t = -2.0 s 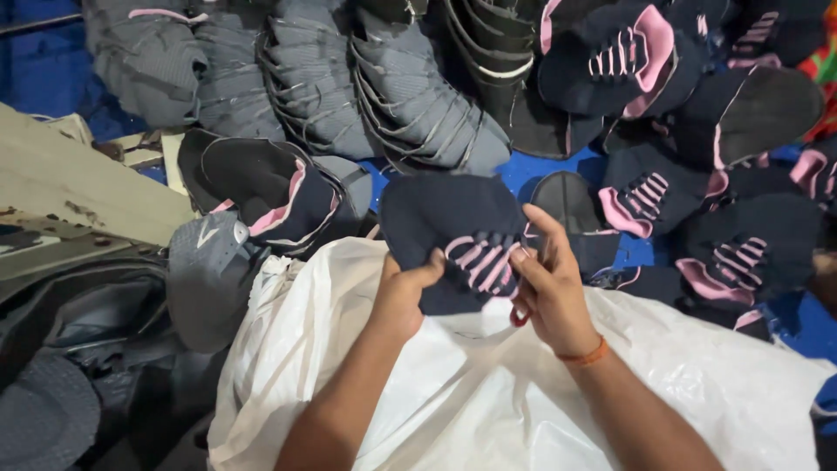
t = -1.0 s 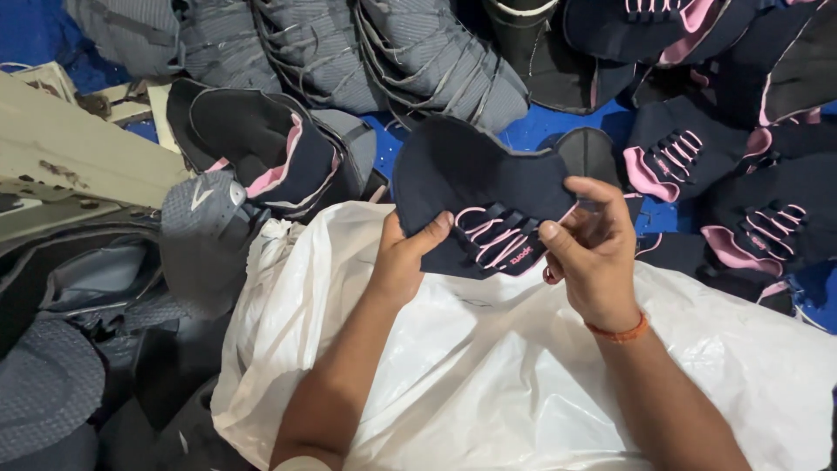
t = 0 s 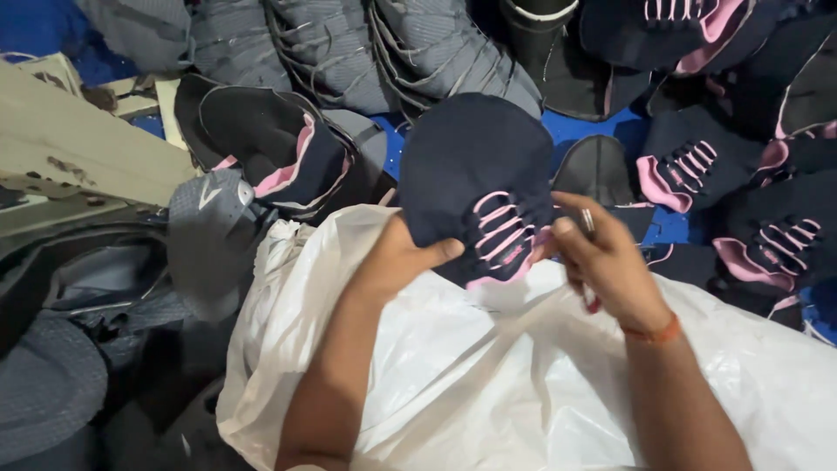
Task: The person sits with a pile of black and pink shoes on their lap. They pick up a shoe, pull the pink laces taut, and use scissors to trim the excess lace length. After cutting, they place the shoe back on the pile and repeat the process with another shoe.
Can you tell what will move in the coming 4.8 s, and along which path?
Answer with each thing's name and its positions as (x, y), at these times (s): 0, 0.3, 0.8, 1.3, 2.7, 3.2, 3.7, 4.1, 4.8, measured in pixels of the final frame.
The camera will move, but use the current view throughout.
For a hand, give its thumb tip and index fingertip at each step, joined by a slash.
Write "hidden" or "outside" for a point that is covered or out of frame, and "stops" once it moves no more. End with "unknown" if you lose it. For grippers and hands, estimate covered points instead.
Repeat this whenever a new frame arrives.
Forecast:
navy shoe upper with pink laces: (479, 194) (519, 256) (517, 309) (517, 255) outside hidden hidden hidden hidden
navy shoe upper with pink laces: (654, 29) (654, 29) (654, 29) (654, 29) (654, 29) (654, 29) (654, 29) outside (591, 116)
small red-handled scissors: (591, 255) hidden hidden hidden (508, 232) (551, 207) (609, 205) (696, 204) (687, 193)
left hand: (462, 249)/(467, 210) (478, 265)/(485, 255) (493, 322)/(517, 272) (481, 260)/(489, 238) unknown
right hand: (560, 223)/(550, 198) (574, 265)/(559, 216) (537, 283)/(524, 254) (593, 283)/(557, 215) (513, 197)/(502, 200) (591, 158)/(562, 155) (620, 174)/(608, 168) (713, 175)/(684, 165) (639, 173)/(669, 148)

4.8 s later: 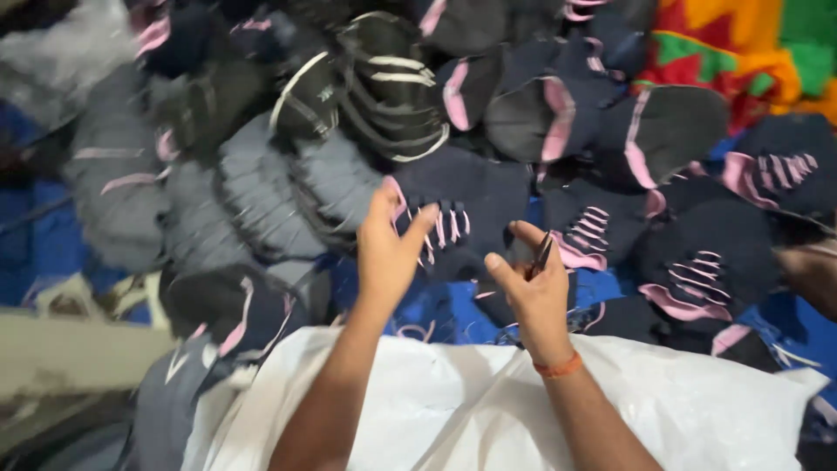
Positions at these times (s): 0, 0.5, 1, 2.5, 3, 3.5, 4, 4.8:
navy shoe upper with pink laces: (455, 216) (437, 324) (418, 375) (423, 355) (446, 350) (418, 339) (414, 363) (416, 340)
small red-handled scissors: (539, 262) (505, 288) (470, 315) (502, 341) (503, 338) (500, 339) (487, 353) (507, 336)
left hand: (435, 208)/(411, 184) (387, 337)/(376, 325) (379, 352)/(370, 358) (350, 339)/(366, 333) (405, 328)/(407, 322) (384, 398)/(378, 393) (386, 397)/(376, 401) (394, 402)/(374, 396)
right hand: (491, 256)/(517, 228) (466, 323)/(462, 282) (440, 331)/(436, 308) (477, 369)/(468, 339) (477, 365)/(464, 322) (466, 362)/(459, 315) (456, 381)/(445, 321) (480, 355)/(470, 325)

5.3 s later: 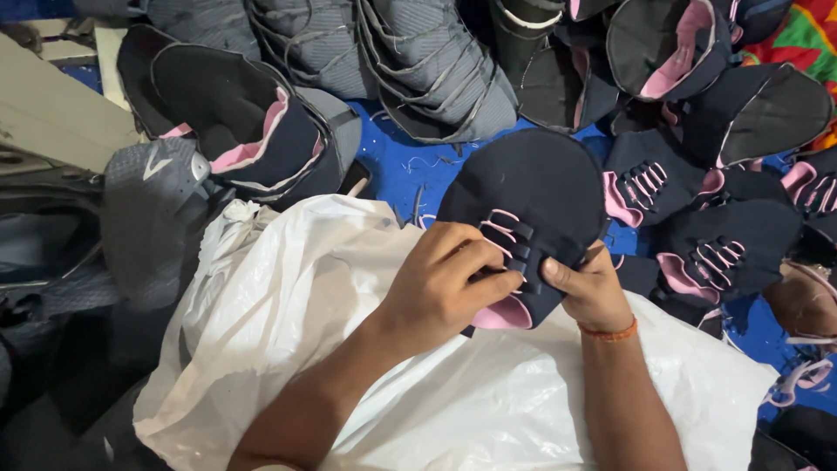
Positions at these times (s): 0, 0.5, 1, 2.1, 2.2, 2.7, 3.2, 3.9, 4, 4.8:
navy shoe upper with pink laces: (523, 225) (521, 223) (538, 228) (550, 232) (549, 233) (555, 231) (532, 254) (524, 244) stops
left hand: (501, 298)/(515, 284) (499, 291)/(512, 287) (483, 271)/(485, 266) (494, 269)/(507, 252) (495, 273)/(506, 255) (490, 263)/(497, 250) (483, 293)/(499, 254) (483, 257)/(495, 228) (484, 260)/(498, 234) (485, 264)/(498, 246)
right hand: (543, 265)/(537, 223) (535, 266)/(529, 245) (572, 263)/(561, 222) (589, 265)/(577, 236) (586, 265)/(575, 232) (594, 271)/(582, 238) (591, 285)/(575, 258) (587, 243)/(581, 213) (587, 250)/(584, 211) (592, 256)/(580, 211)

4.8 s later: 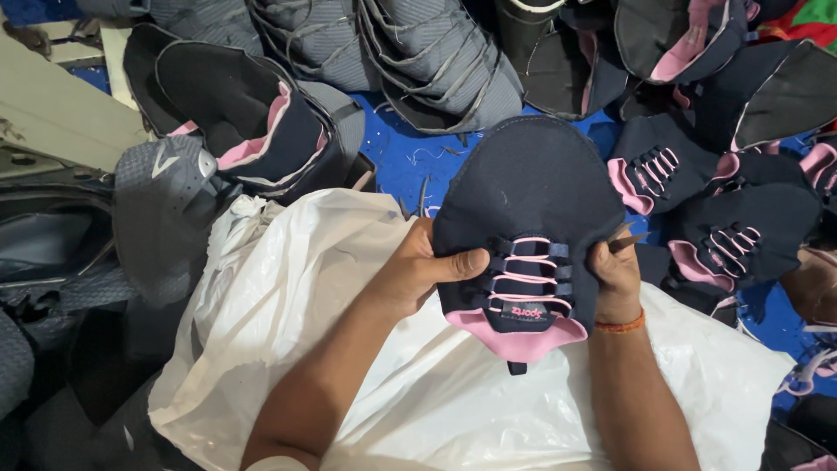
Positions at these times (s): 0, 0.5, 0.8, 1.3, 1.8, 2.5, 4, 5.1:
navy shoe upper with pink laces: (527, 238) (528, 242) (521, 239) (516, 245) (517, 242) (507, 246) (506, 241) (515, 227)
small red-handled scissors: (620, 243) (624, 251) (616, 257) (602, 261) hidden hidden hidden hidden
left hand: (484, 259)/(498, 240) (486, 265)/(498, 229) (481, 262)/(493, 228) (488, 281)/(486, 249) (490, 256)/(484, 208) (492, 254)/(497, 241) (497, 248)/(490, 245) (500, 240)/(497, 237)
right hand: (598, 249)/(587, 202) (597, 254)/(585, 205) (578, 269)/(569, 217) (545, 282)/(546, 221) (544, 258)/(541, 220) (524, 259)/(521, 254) (518, 255)/(516, 253) (529, 240)/(525, 240)

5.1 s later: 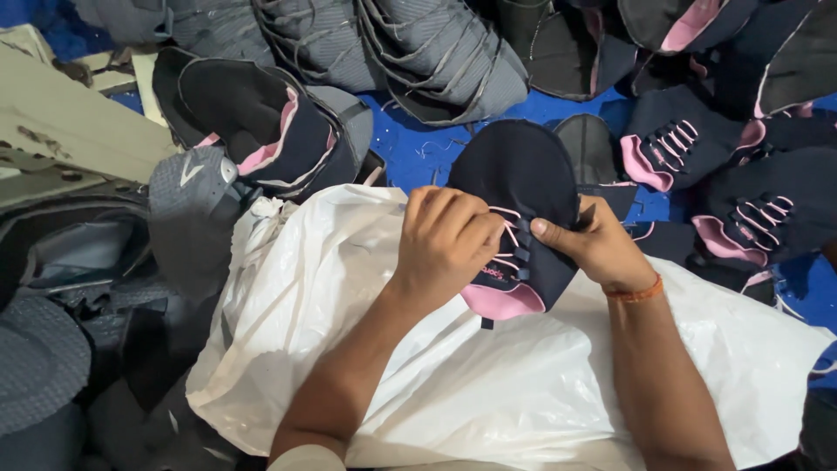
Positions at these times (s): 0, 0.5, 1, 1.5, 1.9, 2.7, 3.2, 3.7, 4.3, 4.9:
navy shoe upper with pink laces: (515, 215) (524, 207) (533, 207) (525, 227) (522, 202) hidden hidden hidden hidden hidden
navy shoe upper with pink laces: (595, 164) (595, 164) (595, 164) (595, 164) (595, 164) (595, 164) (595, 164) (569, 154) (489, 215) (489, 184)
left hand: (497, 228)/(492, 226) (508, 253)/(501, 243) (492, 228)/(468, 157) (476, 281)/(504, 236) (467, 172)/(472, 176) (463, 162)/(463, 159) (415, 171)/(414, 167) (414, 189)/(414, 187) (440, 230)/(438, 208) (382, 220)/(358, 143)
right hand: (535, 227)/(530, 227) (545, 220)/(539, 213) (568, 211)/(567, 168) (559, 204)/(567, 200) (575, 192)/(582, 179) unknown

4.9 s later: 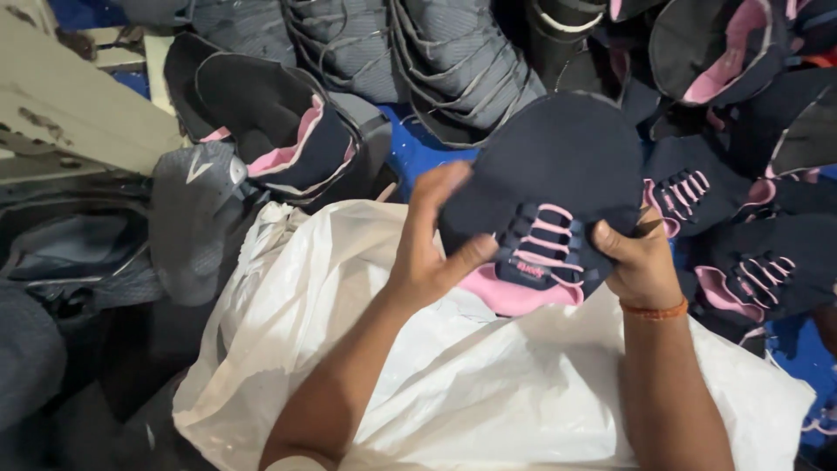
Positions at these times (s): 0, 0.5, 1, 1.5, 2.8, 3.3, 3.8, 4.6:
navy shoe upper with pink laces: (547, 207) (532, 217) (522, 222) (526, 203) (484, 193) (458, 220) (480, 217) (478, 213)
small red-handled scissors: hidden hidden hidden (621, 220) hidden hidden hidden (566, 239)
left hand: (477, 229)/(454, 154) (451, 203)/(451, 205) (485, 236)/(484, 196) (467, 212)/(464, 187) (443, 195)/(390, 156) (477, 231)/(487, 228) (504, 238)/(501, 209) (509, 244)/(502, 238)
right hand: (595, 223)/(590, 187) (587, 234)/(577, 218) (582, 229)/(574, 209) (600, 228)/(585, 210) (519, 227)/(531, 207) (496, 256)/(507, 234) (528, 231)/(530, 216) (537, 229)/(533, 206)

